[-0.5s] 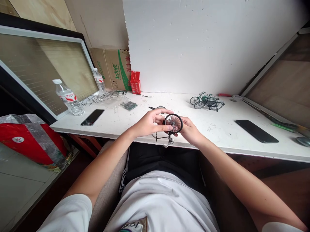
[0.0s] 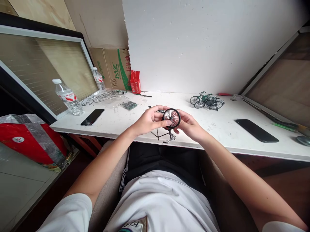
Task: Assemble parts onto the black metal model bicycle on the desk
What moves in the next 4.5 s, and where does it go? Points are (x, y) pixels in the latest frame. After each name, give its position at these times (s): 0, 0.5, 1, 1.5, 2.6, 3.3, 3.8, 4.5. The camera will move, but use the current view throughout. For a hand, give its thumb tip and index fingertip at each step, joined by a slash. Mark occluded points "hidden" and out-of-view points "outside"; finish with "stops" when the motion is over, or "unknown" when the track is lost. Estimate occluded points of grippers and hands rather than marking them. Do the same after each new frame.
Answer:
black model bicycle frame with one wheel: (167, 125) (170, 128) (156, 115) (146, 108) (134, 112) (136, 113) (136, 113) (140, 113)
small curved black fender: hidden hidden hidden (165, 112) (165, 112) (152, 112) (152, 113) (148, 112)
left hand: (173, 124)/(171, 110) (175, 128)/(173, 114) (162, 113)/(161, 108) (150, 106)/(147, 103) (136, 106)/(136, 106) (138, 107)/(138, 108) (139, 107)/(138, 108) (144, 107)/(142, 108)
right hand: (174, 119)/(172, 120) (171, 119)/(174, 129) (182, 106)/(181, 117) (185, 113)/(183, 117) (156, 109)/(153, 109) (158, 113)/(158, 114) (158, 116)/(158, 116) (155, 107)/(158, 109)

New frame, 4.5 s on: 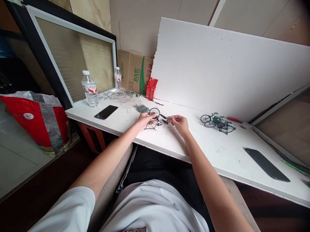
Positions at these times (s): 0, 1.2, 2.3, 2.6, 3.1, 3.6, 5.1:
black model bicycle frame with one wheel: (153, 119) (157, 123) (158, 123) (158, 124) (159, 124) (160, 124) (164, 126)
small curved black fender: (165, 121) (165, 118) (167, 118) (170, 118) (172, 117) (171, 119) (171, 120)
left hand: (159, 114)/(156, 114) (162, 118)/(160, 118) (163, 119)/(159, 118) (163, 119)/(160, 118) (163, 120)/(161, 118) (165, 120)/(162, 119) (166, 125)/(166, 121)
right hand: (170, 117)/(170, 119) (167, 119)/(168, 119) (169, 116)/(171, 117) (170, 117)/(169, 117) (171, 118)/(169, 116) (170, 119)/(168, 120) (166, 121)/(166, 122)

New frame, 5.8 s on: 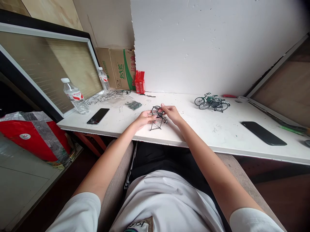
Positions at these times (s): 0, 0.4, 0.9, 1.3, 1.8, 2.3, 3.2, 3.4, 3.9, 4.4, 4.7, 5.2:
black model bicycle frame with one wheel: (157, 117) (157, 117) (156, 117) (153, 115) (147, 112) stops
small curved black fender: (160, 109) (161, 109) (162, 110) (163, 110) (160, 110) (160, 110) (169, 114) (169, 114) (170, 112) (174, 100) (170, 103) (167, 111)
left hand: (159, 117)/(159, 113) (159, 116)/(159, 113) (158, 114)/(157, 113) (154, 110)/(154, 111) (149, 105)/(147, 107) (146, 105)/(144, 107) (147, 107)/(145, 108) stops
right hand: (161, 104)/(159, 112) (162, 103)/(158, 111) (164, 101)/(160, 108) (165, 107)/(165, 108) (165, 114)/(162, 110) (167, 115)/(162, 110) unknown

